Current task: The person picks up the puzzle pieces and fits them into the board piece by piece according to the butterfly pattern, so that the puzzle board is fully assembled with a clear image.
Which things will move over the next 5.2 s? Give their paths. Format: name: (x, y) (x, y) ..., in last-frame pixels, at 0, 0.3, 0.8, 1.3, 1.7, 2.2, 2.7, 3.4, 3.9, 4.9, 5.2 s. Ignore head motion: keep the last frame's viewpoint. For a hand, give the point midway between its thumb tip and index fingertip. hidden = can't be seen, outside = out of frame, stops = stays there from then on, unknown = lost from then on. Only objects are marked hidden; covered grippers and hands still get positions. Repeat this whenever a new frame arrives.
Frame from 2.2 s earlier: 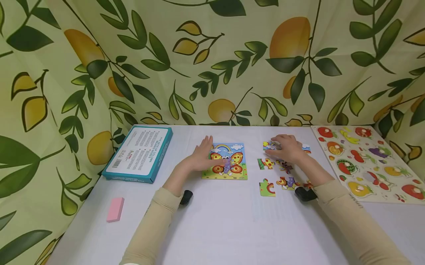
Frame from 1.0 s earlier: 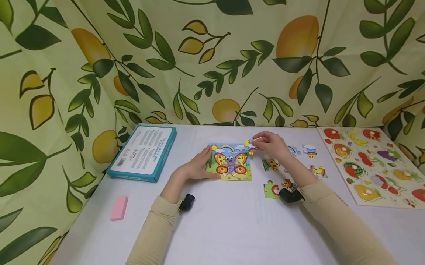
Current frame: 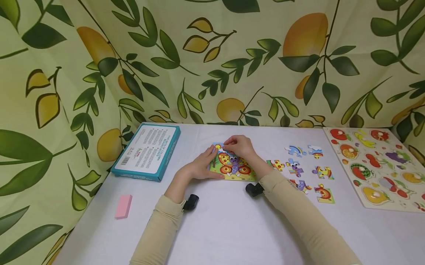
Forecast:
rainbow puzzle piece: (296, 150) (296, 150) (296, 150) (296, 150) (296, 150) (296, 150) (293, 148) (290, 145) (237, 149) (231, 150) (231, 150)
right hand: (226, 147) (226, 148) (226, 150) (226, 149) (226, 150) (228, 149) (275, 146) (298, 146) (248, 144) (240, 146) (240, 147)

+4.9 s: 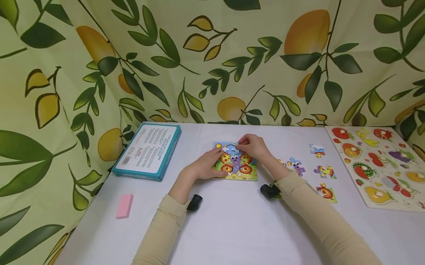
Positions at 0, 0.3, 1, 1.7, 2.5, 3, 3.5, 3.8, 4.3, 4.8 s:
cloud corner puzzle piece: (317, 151) (317, 151) (317, 151) (317, 151) (317, 151) (317, 149) (306, 145) (261, 143) (246, 148) (245, 149)
right hand: (240, 146) (241, 146) (241, 146) (241, 146) (253, 144) (324, 151) (303, 140) (267, 139) (252, 145) (250, 147)

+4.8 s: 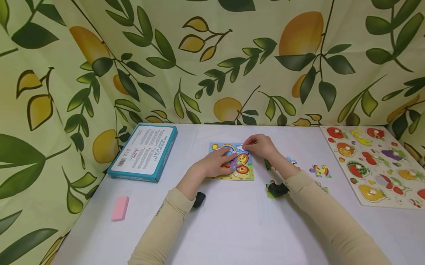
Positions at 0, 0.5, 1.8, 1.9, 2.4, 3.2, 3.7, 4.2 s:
yellow wing puzzle piece with green edge: (268, 165) (268, 165) (268, 165) (268, 165) (268, 165) (268, 165) (274, 165) (249, 160)
right hand: (247, 147) (246, 147) (246, 145) (246, 145) (247, 145) (257, 148) (279, 165) (259, 156)

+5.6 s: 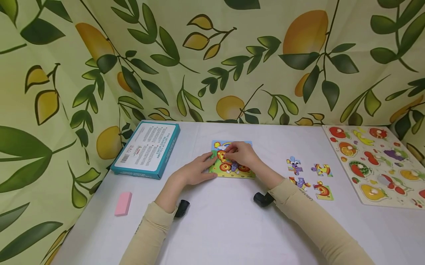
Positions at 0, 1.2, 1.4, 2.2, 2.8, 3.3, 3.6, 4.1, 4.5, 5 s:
butterfly head puzzle piece: (294, 165) (294, 165) (294, 165) (294, 165) (295, 164) (259, 159) (239, 157) (232, 156) stops
right hand: (227, 154) (227, 154) (227, 155) (232, 160) (299, 165) unknown

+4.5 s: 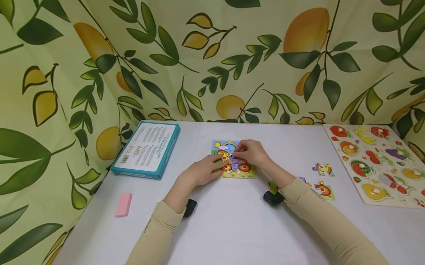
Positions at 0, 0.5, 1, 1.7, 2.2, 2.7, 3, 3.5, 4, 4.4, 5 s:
yellow wing puzzle piece with purple tab: (323, 170) (323, 170) (323, 170) (323, 170) (323, 170) (323, 170) (323, 170) (324, 168) (324, 164) (267, 156) (244, 156)
right hand: (237, 154) (237, 154) (237, 153) (238, 157) (238, 159) (238, 159) (258, 157) (327, 168) (323, 166) (270, 156) (246, 153)

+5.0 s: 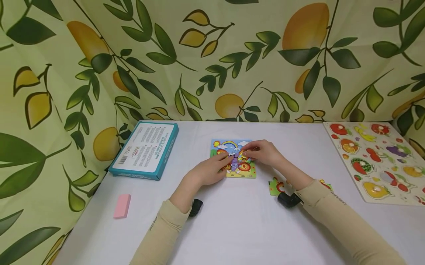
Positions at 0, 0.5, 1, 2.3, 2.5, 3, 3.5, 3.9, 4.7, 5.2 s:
green corner puzzle piece: (276, 187) (276, 187) (276, 187) (276, 187) (276, 187) (276, 187) (276, 187) (276, 188) (234, 164) (219, 166)
left hand: (232, 165) (234, 165) (234, 165) (234, 165) (233, 165) (234, 165) (234, 165) (233, 165) (216, 174) (214, 173)
right hand: (245, 152) (245, 153) (244, 153) (248, 154) (251, 156) (251, 158) (254, 158) (277, 183) (241, 162) (224, 163)

